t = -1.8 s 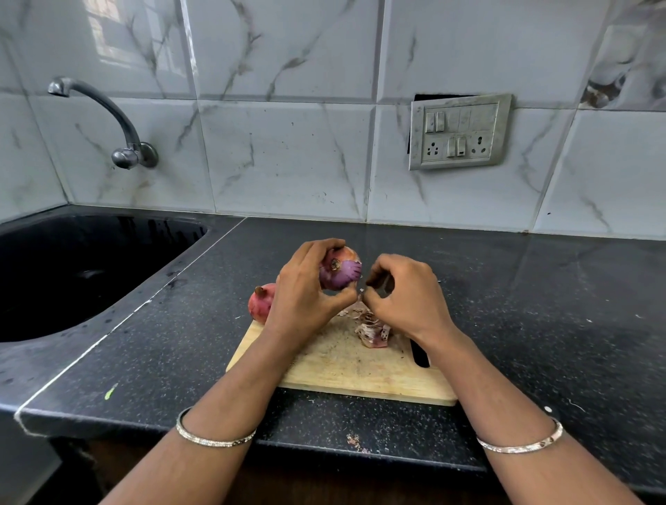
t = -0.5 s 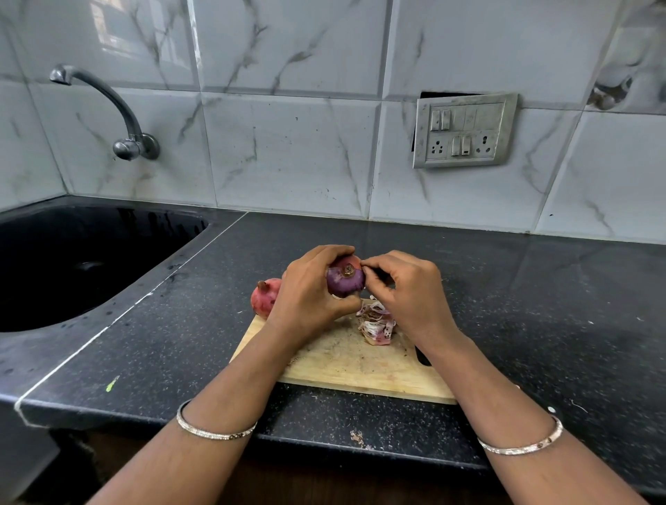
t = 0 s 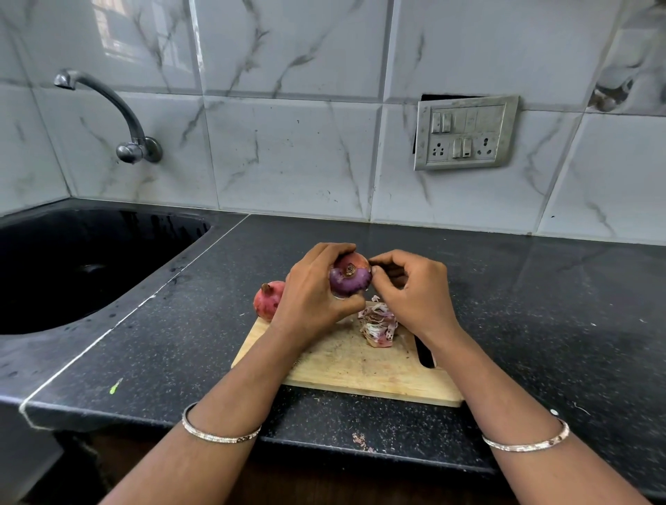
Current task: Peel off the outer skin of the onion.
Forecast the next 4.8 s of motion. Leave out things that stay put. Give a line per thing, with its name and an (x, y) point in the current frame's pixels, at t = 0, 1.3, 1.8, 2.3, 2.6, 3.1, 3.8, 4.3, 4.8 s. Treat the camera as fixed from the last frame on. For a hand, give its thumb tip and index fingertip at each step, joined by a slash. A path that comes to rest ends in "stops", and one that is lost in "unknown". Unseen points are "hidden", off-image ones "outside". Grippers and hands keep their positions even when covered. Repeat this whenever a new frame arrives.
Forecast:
right hand: (374, 267)/(369, 264) (367, 265)/(365, 254) (371, 267)/(366, 257) (391, 257)/(379, 254) (381, 259)/(372, 258) (368, 267)/(367, 259) (368, 270)/(365, 260) (371, 269)/(370, 266) (364, 270)/(366, 252)

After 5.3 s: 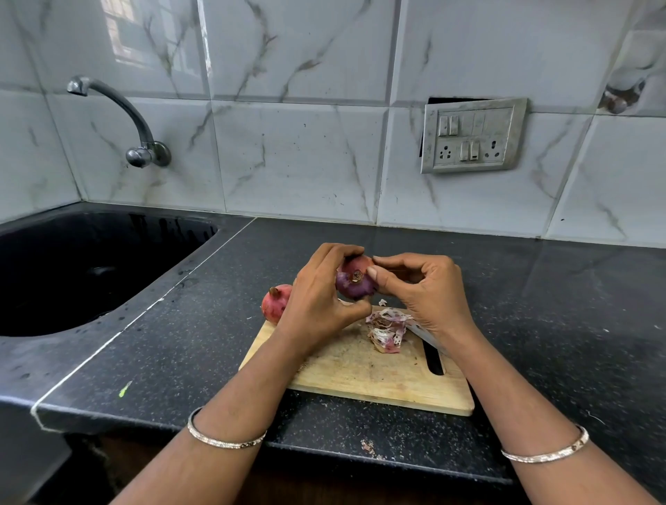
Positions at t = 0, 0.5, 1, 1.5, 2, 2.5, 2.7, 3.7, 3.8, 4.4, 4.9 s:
right hand: (373, 273)/(376, 261) (381, 270)/(377, 260) (381, 276)/(374, 264) (383, 275)/(382, 271) (394, 269)/(390, 269) (383, 259)/(384, 266) (382, 270)/(380, 265) (382, 272)/(376, 270) (385, 272)/(379, 265) (394, 265)/(389, 261) (375, 271)/(374, 268)

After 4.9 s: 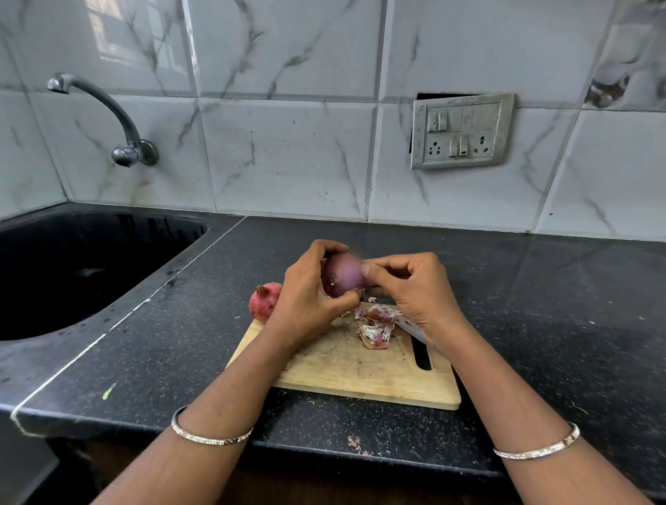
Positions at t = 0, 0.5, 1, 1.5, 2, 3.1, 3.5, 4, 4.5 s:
left hand: (356, 292)/(345, 250) (359, 293)/(350, 251) (365, 298)/(349, 258) (359, 292)/(343, 254) (355, 286)/(337, 252) (362, 298)/(359, 253) (361, 303)/(353, 260) stops
right hand: (363, 268)/(362, 265) (376, 269)/(370, 271) (381, 271)/(378, 276) (372, 277)/(354, 259) (365, 287)/(363, 287) (370, 272)/(363, 256) (375, 270)/(364, 264) (369, 270)/(366, 268) (365, 269)/(361, 262)

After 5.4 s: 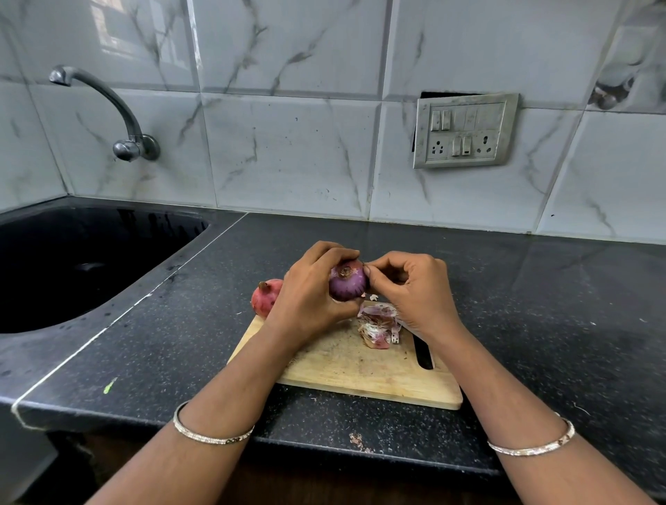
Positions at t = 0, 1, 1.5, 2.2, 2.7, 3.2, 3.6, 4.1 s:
left hand: (360, 302)/(354, 253) (369, 289)/(354, 243) (364, 291)/(354, 244) (363, 289)/(349, 251) (357, 291)/(356, 245) (360, 296)/(353, 249) (362, 296)/(355, 249) (358, 290)/(351, 244)
right hand: (369, 268)/(365, 271) (384, 255)/(379, 259) (376, 260)/(374, 265) (390, 264)/(388, 268) (366, 259)/(364, 250) (374, 263)/(367, 257) (376, 263)/(374, 262) (377, 258)/(371, 256)

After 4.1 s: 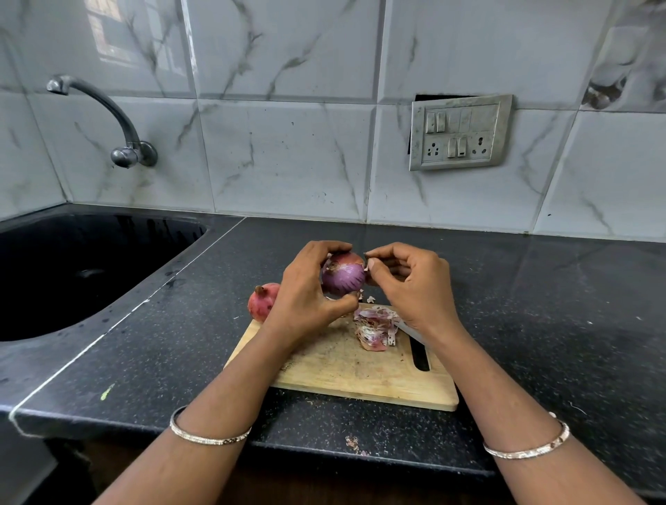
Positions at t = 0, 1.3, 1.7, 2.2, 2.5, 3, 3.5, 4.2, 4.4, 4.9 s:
left hand: (354, 293)/(347, 247) (356, 305)/(349, 246) (363, 303)/(354, 252) (363, 303)/(354, 258) (362, 299)/(355, 255) (358, 299)/(353, 256) (359, 301)/(355, 258) (364, 295)/(354, 253) (358, 297)/(350, 252) (354, 297)/(347, 253)
right hand: (373, 261)/(367, 258) (361, 270)/(357, 262) (366, 269)/(366, 266) (378, 260)/(377, 263) (386, 258)/(385, 262) (368, 263)/(367, 256) (368, 268)/(365, 263) (393, 260)/(389, 267) (384, 273)/(382, 276) (367, 268)/(362, 263)

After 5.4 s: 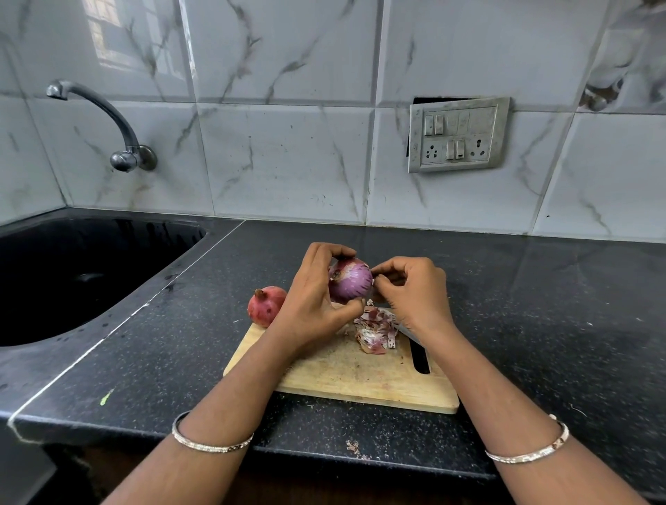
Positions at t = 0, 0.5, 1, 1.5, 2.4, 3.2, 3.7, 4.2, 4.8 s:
left hand: (358, 296)/(351, 254) (354, 303)/(347, 253) (355, 309)/(350, 256) (352, 310)/(354, 258) (355, 309)/(360, 264) (350, 307)/(348, 248) (353, 310)/(352, 245) (353, 310)/(350, 244) (357, 311)/(348, 260)
right hand: (379, 278)/(370, 273) (362, 269)/(358, 260) (361, 275)/(359, 268) (364, 278)/(360, 274) (382, 266)/(380, 269) (367, 266)/(362, 268) (353, 279)/(350, 264) (362, 268)/(355, 262) (384, 250)/(385, 256)

